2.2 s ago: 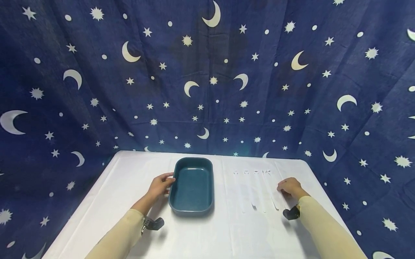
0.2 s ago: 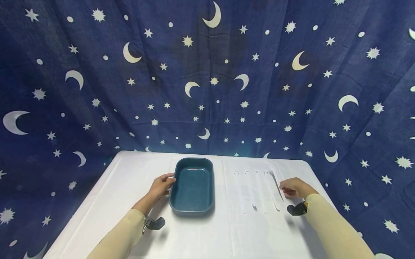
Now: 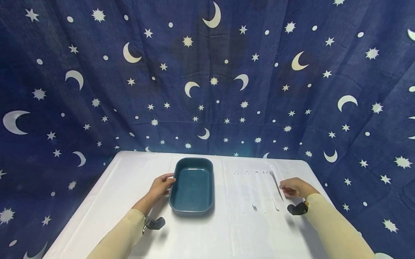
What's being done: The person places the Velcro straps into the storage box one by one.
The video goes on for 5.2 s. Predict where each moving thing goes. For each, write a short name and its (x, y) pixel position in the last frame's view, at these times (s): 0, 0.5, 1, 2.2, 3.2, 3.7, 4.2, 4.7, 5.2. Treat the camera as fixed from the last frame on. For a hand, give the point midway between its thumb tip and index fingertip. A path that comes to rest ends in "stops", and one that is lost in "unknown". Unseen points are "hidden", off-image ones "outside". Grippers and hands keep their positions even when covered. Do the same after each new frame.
white Velcro strap: (279, 186) (279, 184) (274, 183) (258, 183) (245, 179) (240, 176) (231, 175) (222, 174) (213, 173)
right hand: (284, 189) (284, 186) (277, 185) (260, 183) (246, 179) (240, 176) (232, 174) (223, 173) (214, 173)

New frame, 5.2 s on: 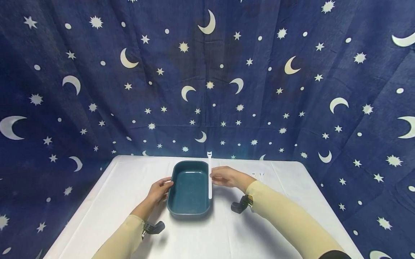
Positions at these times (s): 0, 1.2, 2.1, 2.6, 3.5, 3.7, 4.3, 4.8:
white Velcro strap: (210, 176) (192, 178) (185, 187) (184, 190) (182, 193) stops
right hand: (211, 175) (193, 178) (186, 188) (185, 192) (184, 195) (184, 196) (187, 194) (200, 177)

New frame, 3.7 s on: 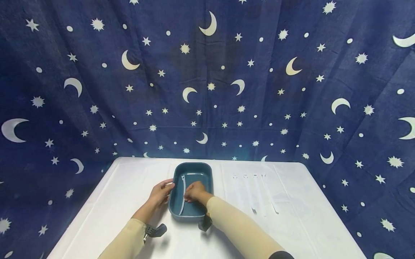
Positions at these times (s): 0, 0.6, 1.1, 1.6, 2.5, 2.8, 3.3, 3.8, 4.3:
right hand: (186, 197) (188, 196) (202, 179) (221, 174) (256, 175) (266, 177) (272, 184) (272, 190) (271, 191)

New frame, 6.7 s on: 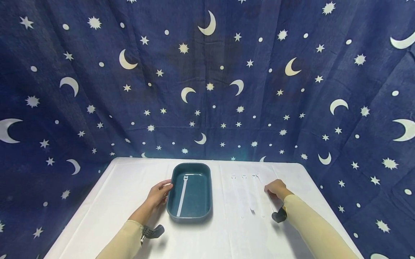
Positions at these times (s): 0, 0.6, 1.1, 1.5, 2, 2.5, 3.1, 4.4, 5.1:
white Velcro strap: (265, 191) (265, 190) (266, 188) (262, 187) (255, 186) (249, 184) (238, 183) (215, 182) (205, 180)
right hand: (272, 192) (271, 191) (272, 189) (266, 190) (256, 189) (251, 185) (239, 184) (216, 182) (206, 182)

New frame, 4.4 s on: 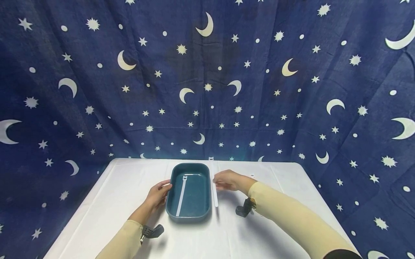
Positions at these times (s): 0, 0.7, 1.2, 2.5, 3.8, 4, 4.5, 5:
white Velcro strap: (214, 182) (204, 180) (198, 181) (190, 191) (189, 194) stops
right hand: (215, 182) (205, 182) (199, 181) (191, 192) (190, 196) (191, 195) (190, 194) (195, 177)

